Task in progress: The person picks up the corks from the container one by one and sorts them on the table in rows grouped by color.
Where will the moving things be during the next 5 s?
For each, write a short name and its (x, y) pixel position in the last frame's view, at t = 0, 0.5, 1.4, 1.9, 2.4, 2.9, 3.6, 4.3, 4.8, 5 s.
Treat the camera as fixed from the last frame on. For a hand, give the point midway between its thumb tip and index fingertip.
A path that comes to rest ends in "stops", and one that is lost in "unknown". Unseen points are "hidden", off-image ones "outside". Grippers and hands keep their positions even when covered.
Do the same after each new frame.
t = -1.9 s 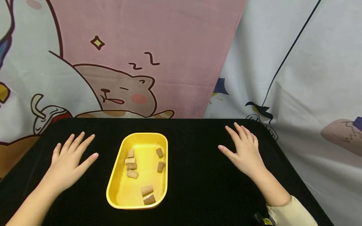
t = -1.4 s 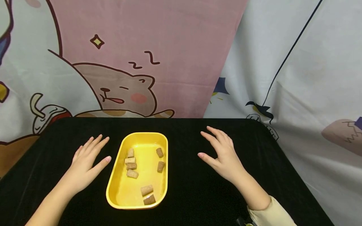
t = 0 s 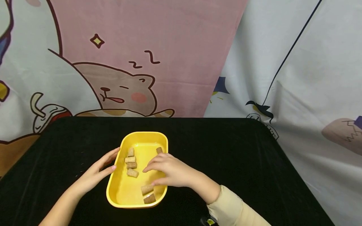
light tan cork: (147, 189) (147, 189) (147, 189) (147, 189) (146, 187) (142, 183) (142, 172) (158, 150) (173, 144) (177, 143)
right hand: (151, 179) (148, 185) (149, 192) (149, 191) (147, 189) (144, 184) (144, 173) (162, 151) (176, 144) (180, 142)

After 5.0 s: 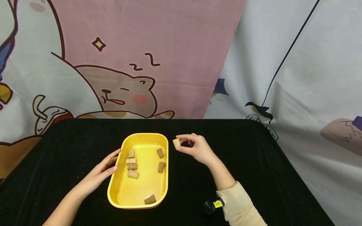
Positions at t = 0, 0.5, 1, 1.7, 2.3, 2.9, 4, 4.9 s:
light tan cork: (177, 144) (181, 146) (182, 150) stops
right hand: (180, 143) (184, 146) (185, 150) (185, 150) (181, 142) (155, 157) (134, 176) (135, 176)

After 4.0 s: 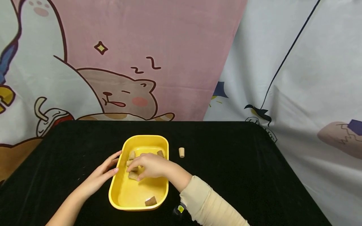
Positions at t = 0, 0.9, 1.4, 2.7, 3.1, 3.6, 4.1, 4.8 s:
light tan cork: (134, 176) (134, 175) (134, 176) (160, 156) (172, 152) (185, 147) (188, 150) (189, 152)
right hand: (135, 177) (136, 178) (136, 177) (163, 159) (176, 154) (189, 149) (192, 151) (193, 153)

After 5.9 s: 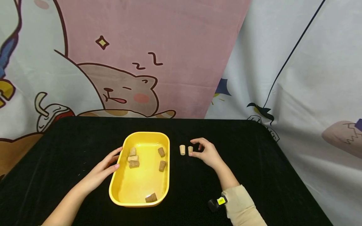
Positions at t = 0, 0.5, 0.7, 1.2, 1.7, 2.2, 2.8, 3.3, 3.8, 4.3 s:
right hand: (194, 148) (189, 143) (185, 143) (162, 149) (147, 152) (142, 154) (139, 157) (138, 159) (138, 158) (139, 154)

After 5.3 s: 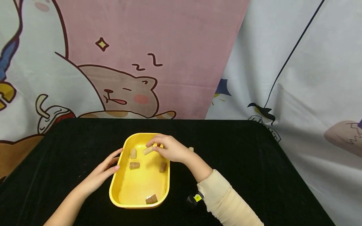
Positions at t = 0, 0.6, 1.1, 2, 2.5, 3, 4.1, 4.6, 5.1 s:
light tan cork: (148, 150) (165, 150) (179, 149) (198, 151) (200, 152) stops
right hand: (153, 148) (171, 147) (185, 146) (202, 148) (204, 149) (204, 150) (204, 150) (203, 144) (193, 138)

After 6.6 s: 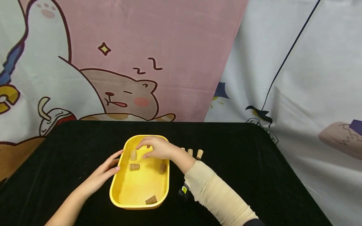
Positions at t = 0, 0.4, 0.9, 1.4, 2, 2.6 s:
right hand: (143, 154) (140, 154) (137, 157) (137, 158) (139, 159) (139, 155)

